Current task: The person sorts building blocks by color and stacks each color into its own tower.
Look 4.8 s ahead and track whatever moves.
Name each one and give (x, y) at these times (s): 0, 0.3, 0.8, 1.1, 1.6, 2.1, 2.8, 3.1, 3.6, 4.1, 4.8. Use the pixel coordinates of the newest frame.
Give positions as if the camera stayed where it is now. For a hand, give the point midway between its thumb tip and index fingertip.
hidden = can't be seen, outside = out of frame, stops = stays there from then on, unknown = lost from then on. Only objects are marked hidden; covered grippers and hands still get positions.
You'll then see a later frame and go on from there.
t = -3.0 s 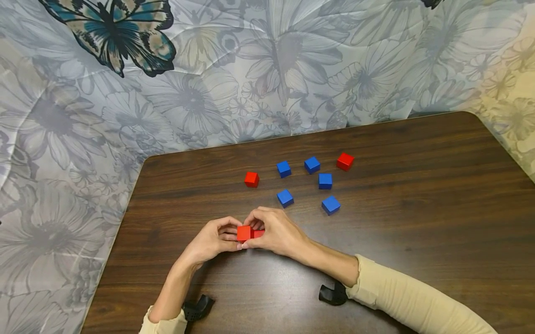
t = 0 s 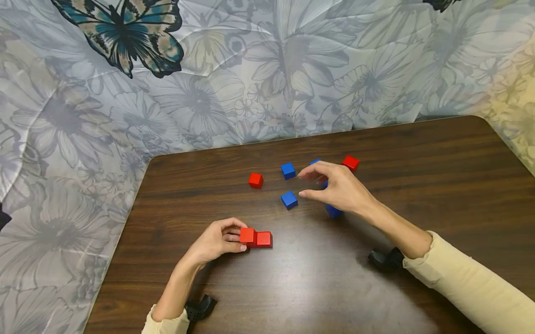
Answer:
right hand: (308, 188) (317, 180) (332, 170) (339, 166) (348, 161) (354, 157) (358, 158) stops

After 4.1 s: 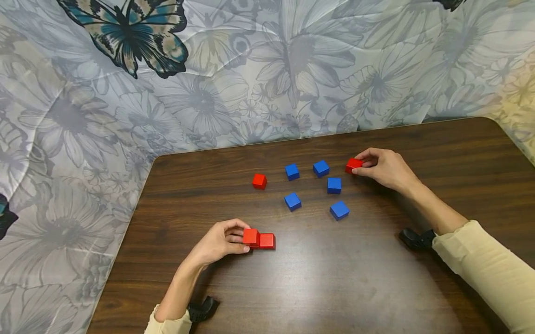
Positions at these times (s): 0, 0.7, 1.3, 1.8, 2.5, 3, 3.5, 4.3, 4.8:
red block: (354, 166) (353, 163) (347, 165) (337, 174) (319, 184) (304, 196) (292, 207) (277, 225) (270, 231)
right hand: (362, 164) (362, 162) (355, 165) (345, 173) (327, 185) (312, 198) (300, 208) (284, 228) (277, 234)

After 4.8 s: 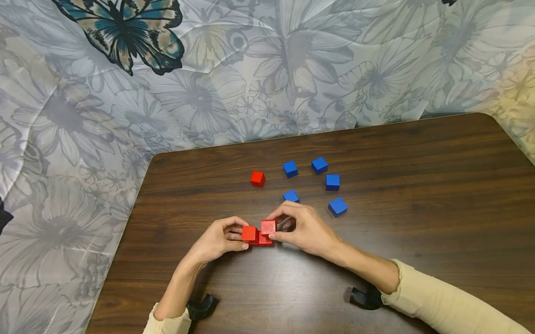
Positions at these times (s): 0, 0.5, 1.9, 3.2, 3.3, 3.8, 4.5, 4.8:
right hand: (276, 231) (272, 233) (270, 236) (270, 219) (270, 216) (272, 197) (270, 181) (267, 178)

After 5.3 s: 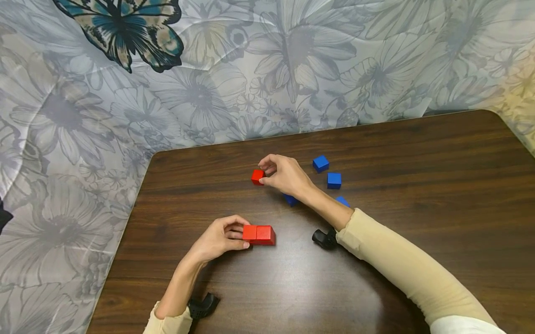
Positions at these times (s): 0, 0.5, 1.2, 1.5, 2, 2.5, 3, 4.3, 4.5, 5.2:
red block: (257, 176) (258, 177) (258, 176) (258, 177) (259, 176) (258, 175) (256, 180) (256, 208) (256, 212) (254, 224)
right hand: (266, 174) (265, 176) (266, 177) (266, 177) (266, 176) (266, 176) (265, 181) (265, 211) (265, 214) (264, 226)

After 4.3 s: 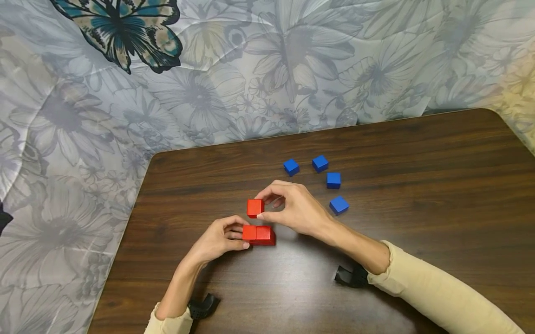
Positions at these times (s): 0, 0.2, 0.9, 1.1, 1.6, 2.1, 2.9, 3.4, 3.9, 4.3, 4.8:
red block: (255, 208) (255, 212) (254, 223) (254, 224) (253, 228) stops
left hand: (257, 238) (258, 238) (258, 238) (258, 238) (258, 238) (257, 238) (257, 236) (245, 228) (243, 211) (251, 204) (272, 203)
right hand: (265, 210) (264, 214) (263, 225) (263, 227) (262, 231) (262, 233) (263, 232) (268, 224) (286, 212) (302, 205) (326, 199)

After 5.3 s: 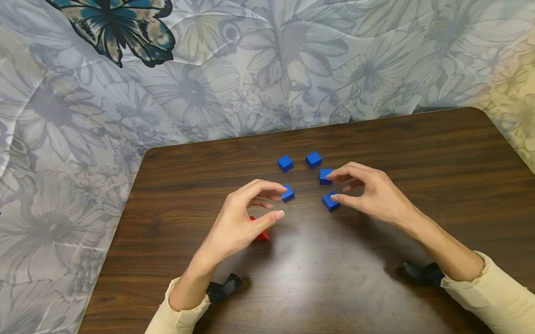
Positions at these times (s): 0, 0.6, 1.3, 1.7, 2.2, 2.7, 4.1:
blue block: (331, 201) (331, 201) (331, 201) (331, 201) (331, 201) (332, 202) (320, 218)
left hand: (293, 204) (324, 211) (337, 208) (336, 206) (335, 204) (335, 205) (325, 217)
right hand: (337, 190) (350, 191) (347, 195) (346, 197) (344, 199) (343, 203) (332, 220)

